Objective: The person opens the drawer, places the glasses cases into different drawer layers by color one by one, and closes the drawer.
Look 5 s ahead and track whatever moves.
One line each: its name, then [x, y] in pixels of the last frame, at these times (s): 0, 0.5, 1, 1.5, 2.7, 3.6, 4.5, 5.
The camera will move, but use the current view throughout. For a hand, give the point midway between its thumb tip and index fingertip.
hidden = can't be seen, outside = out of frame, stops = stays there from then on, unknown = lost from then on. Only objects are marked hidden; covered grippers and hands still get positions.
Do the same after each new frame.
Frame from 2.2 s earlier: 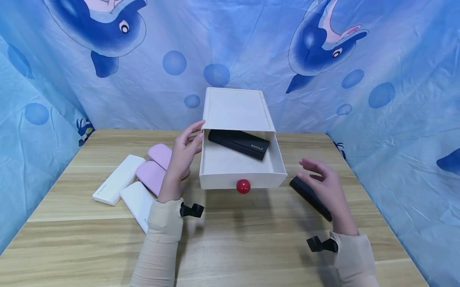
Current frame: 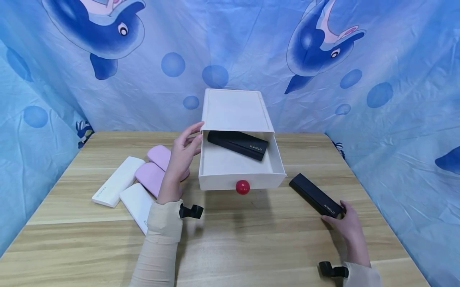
black glasses case: [316, 196] [316, 196] [315, 192] [315, 190] [327, 172] [301, 158] [262, 158] [258, 159]
right hand: [330, 209] [331, 210] [331, 205] [330, 203] [347, 188] [325, 171] [289, 159] [283, 157]

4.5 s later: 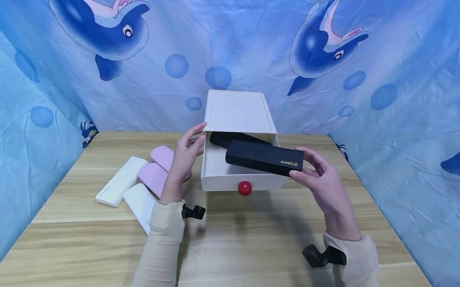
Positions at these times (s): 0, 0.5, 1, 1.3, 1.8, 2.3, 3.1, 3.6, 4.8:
black glasses case: [264, 158] [260, 160] [259, 159] [257, 159] [246, 158] [245, 158] [244, 158] [244, 159] [243, 163]
right hand: [291, 161] [286, 159] [280, 157] [277, 157] [266, 159] [265, 160] [266, 159] stops

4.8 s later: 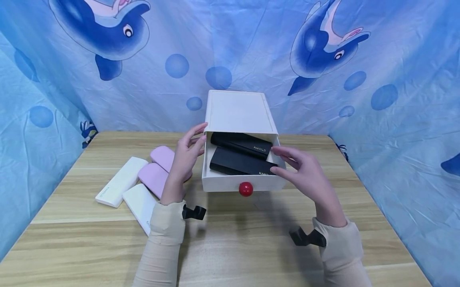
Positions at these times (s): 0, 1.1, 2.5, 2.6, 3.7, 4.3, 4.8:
white top drawer with red knob: [245, 178] [245, 178] [245, 178] [245, 178] [246, 177] [245, 174] [243, 169]
right hand: [269, 159] [285, 168] [251, 203] [249, 201] [237, 195] [237, 190] [235, 184]

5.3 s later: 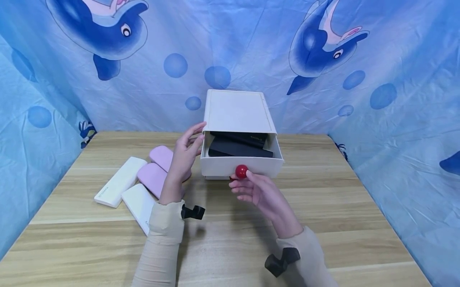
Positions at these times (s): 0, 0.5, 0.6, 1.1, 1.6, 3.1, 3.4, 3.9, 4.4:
white top drawer with red knob: [242, 162] [241, 155] [241, 154] [240, 151] [240, 148] [239, 143] stops
right hand: [234, 176] [235, 164] [235, 162] [235, 158] [235, 154] [235, 146] [235, 146] [237, 148] [248, 148]

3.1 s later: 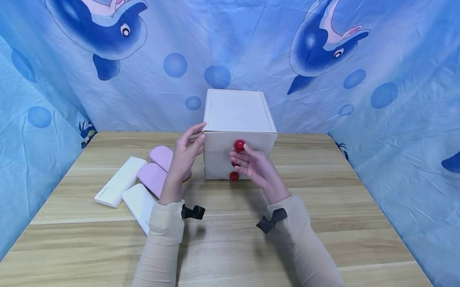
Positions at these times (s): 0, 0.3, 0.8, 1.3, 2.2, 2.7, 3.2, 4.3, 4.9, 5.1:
right hand: [235, 146] [235, 146] [237, 147] [248, 148] [268, 132] [268, 132] [267, 131] [266, 134] stops

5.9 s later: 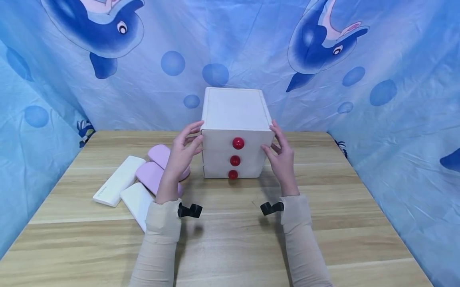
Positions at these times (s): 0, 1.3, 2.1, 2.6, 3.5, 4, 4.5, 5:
left hand: [198, 128] [204, 163] [222, 171] [227, 169] [236, 160] [236, 158] [237, 164] [237, 168]

